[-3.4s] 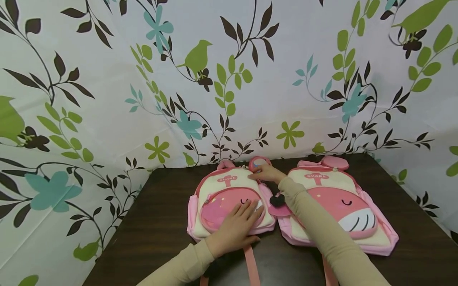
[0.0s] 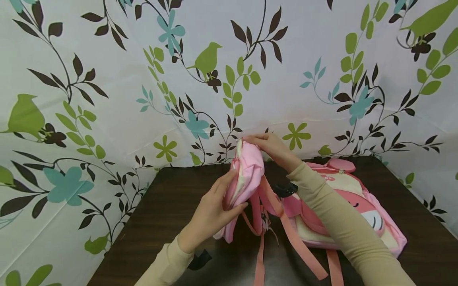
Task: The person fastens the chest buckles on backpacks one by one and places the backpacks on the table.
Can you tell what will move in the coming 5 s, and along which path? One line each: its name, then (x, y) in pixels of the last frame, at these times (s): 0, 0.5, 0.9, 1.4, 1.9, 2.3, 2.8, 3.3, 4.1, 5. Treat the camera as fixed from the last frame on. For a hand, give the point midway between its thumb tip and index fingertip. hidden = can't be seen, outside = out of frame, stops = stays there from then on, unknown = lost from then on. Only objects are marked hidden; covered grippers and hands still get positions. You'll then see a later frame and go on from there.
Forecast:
small pink whale backpack: (243, 186) (243, 187) (239, 186) (233, 187) (229, 189) (228, 187) (228, 188) (227, 188) (218, 191) (213, 191)
left hand: (240, 191) (236, 192) (229, 191) (222, 189) (217, 182) (218, 179) (214, 179) (210, 181) (192, 188) (181, 193)
right hand: (243, 139) (242, 139) (239, 142) (235, 143) (226, 145) (226, 146) (235, 151) (236, 160) (236, 174) (233, 179)

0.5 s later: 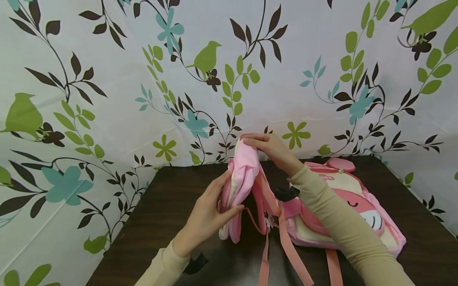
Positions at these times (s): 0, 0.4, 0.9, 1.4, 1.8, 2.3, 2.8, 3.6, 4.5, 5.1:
small pink whale backpack: (242, 187) (239, 186) (232, 187) (228, 188) (228, 187) (227, 188) (226, 188) (217, 191) stops
left hand: (235, 192) (229, 191) (221, 189) (216, 181) (217, 179) (213, 179) (209, 181) (191, 188) (180, 193) (177, 195)
right hand: (241, 139) (238, 142) (235, 143) (226, 144) (225, 145) (234, 151) (235, 159) (235, 173) (232, 179) (238, 176)

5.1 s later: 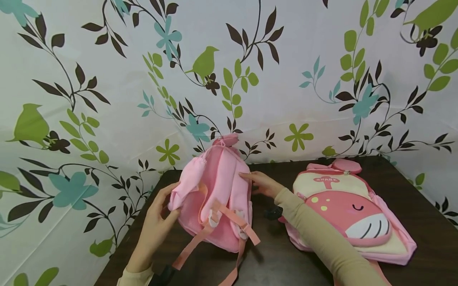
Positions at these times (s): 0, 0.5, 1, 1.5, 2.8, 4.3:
small pink whale backpack: (215, 195) (216, 196) (215, 195) (217, 195) (219, 211) (219, 212)
left hand: (176, 199) (175, 204) (173, 204) (174, 202) (180, 210) (179, 209)
right hand: (239, 178) (241, 176) (244, 172) (243, 168) (238, 178) (240, 183)

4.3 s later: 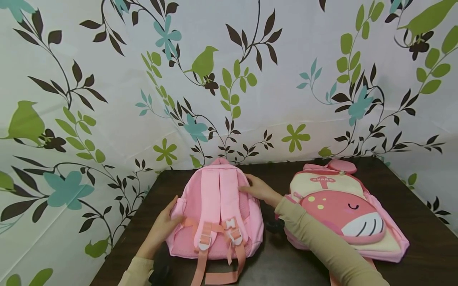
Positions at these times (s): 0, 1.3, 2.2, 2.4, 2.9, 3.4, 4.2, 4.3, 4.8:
left hand: (176, 208) (175, 209) (195, 204) (205, 209) (213, 226) (213, 230) (211, 230) (211, 230) (210, 226)
right hand: (238, 183) (237, 184) (231, 185) (228, 193) (222, 212) (223, 221) stops

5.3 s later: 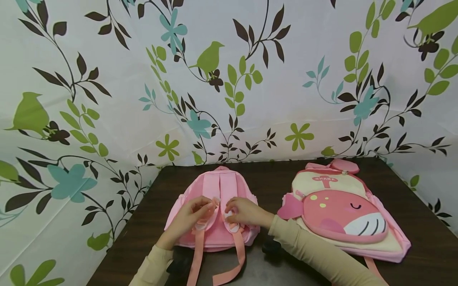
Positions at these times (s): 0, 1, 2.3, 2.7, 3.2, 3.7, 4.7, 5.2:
left hand: (211, 209) (208, 207) (197, 233) (195, 237) (194, 236) (188, 224) (199, 178) (212, 184)
right hand: (223, 221) (215, 227) (222, 222) (224, 222) (227, 224) (225, 218) (228, 187) (228, 187)

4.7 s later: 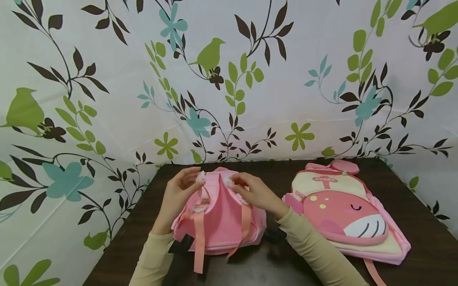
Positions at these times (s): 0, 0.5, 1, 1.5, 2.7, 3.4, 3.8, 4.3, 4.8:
left hand: (198, 178) (211, 183) (216, 189) (218, 193) (216, 198) (221, 201) (221, 202) (220, 202) (218, 210)
right hand: (228, 187) (228, 187) (226, 191) (226, 194) (226, 192) (227, 196) (227, 197) (227, 197) (225, 205)

